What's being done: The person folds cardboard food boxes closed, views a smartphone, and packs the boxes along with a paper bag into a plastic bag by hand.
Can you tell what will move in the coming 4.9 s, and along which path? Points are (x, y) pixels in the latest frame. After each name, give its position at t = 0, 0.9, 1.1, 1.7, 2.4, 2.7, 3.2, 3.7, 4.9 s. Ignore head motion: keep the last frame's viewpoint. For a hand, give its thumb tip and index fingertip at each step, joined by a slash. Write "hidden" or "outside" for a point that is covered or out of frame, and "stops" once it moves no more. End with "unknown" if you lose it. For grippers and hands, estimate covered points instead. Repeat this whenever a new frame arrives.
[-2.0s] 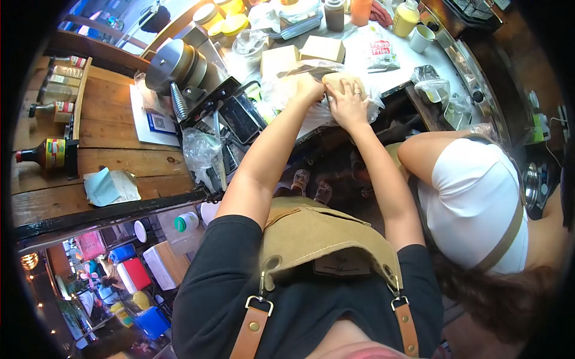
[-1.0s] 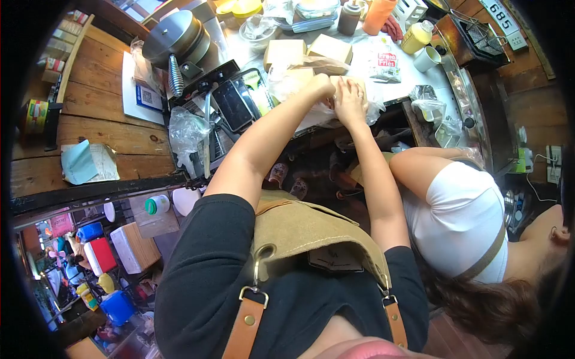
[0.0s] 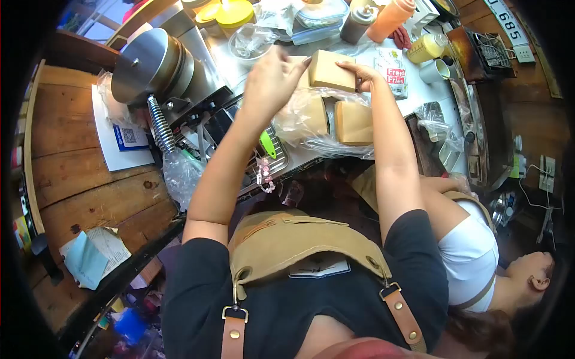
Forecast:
brown cardboard food box: (333, 71) (331, 69) (336, 61) (335, 65) (335, 66) (336, 63) (346, 61) (394, 101) (325, 110)
clear plastic bag: (322, 124) (322, 124) (322, 124) (322, 124) (322, 124) (322, 124) (322, 124) (322, 124) (301, 127)
left hand: (317, 73)/(293, 71) (314, 90)/(332, 51) (323, 82)/(332, 41) (337, 76)/(343, 45) (338, 87)/(345, 54) (336, 85)/(347, 57) (335, 77)/(352, 51) (370, 117)/(407, 94) (297, 134)/(308, 111)
right hand: (337, 62)/(335, 67) (336, 57)/(335, 63) (351, 56)/(349, 61) (344, 80)/(344, 77) (347, 79)/(348, 77) (351, 72)/(352, 73) (358, 54)/(347, 58) (393, 128)/(414, 91) (342, 128)/(349, 101)

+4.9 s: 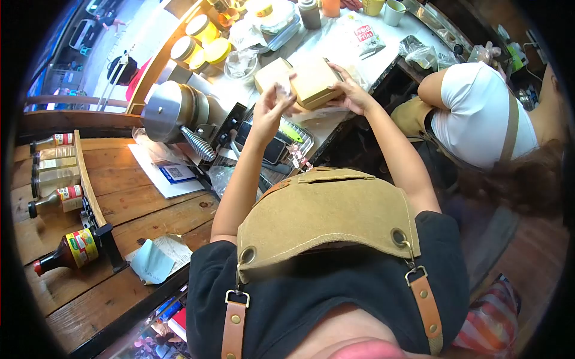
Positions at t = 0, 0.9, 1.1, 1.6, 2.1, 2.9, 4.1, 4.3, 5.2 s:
brown cardboard food box: (315, 83) (308, 96) (305, 98) (301, 94) stops
brown cardboard food box: (272, 76) (272, 76) (272, 76) (272, 76) (273, 78) (272, 13) (339, 46) (348, 73) (346, 71)
clear plastic bag: (301, 101) (312, 100) (310, 100) (314, 89) (302, 86) (302, 86) (342, 106) (338, 99) (347, 100)
left hand: (290, 97)/(292, 80) (282, 81)/(283, 69) (277, 83)/(279, 73) (265, 92)/(261, 89) (280, 89)/(265, 89) (270, 27)/(252, 17) (311, 45)/(332, 48) (335, 58)/(340, 63) (349, 73)/(332, 61)
right hand: (332, 87)/(329, 66) (320, 101)/(314, 80) (319, 104)/(319, 80) (316, 56)/(316, 51) (274, 65)/(283, 61) outside/(289, 6) (351, 72)/(351, 57) (368, 72)/(368, 47) (387, 76)/(377, 43)

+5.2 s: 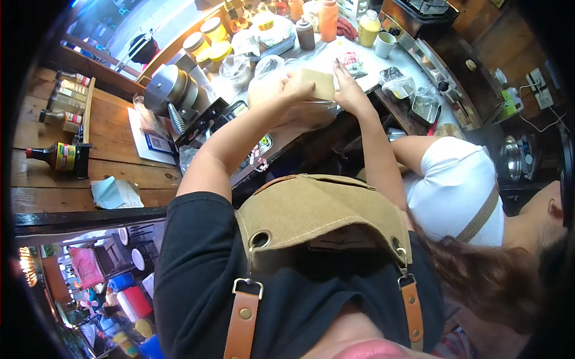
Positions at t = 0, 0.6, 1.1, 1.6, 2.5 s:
clear plastic bag: (296, 106) (296, 91) (286, 60) (287, 69) (270, 84)
white French fries paper bag: (350, 61) (350, 61) (350, 61) (345, 45) (292, 45)
left hand: (314, 88)/(304, 77) (308, 92)/(303, 77) (237, 61)/(242, 57) (281, 52)/(274, 45) (244, 62)/(259, 61)
right hand: (339, 90)/(336, 60) (351, 50)/(357, 48) (342, 42)/(345, 39) (359, 35)/(358, 35) (313, 32)/(314, 28)

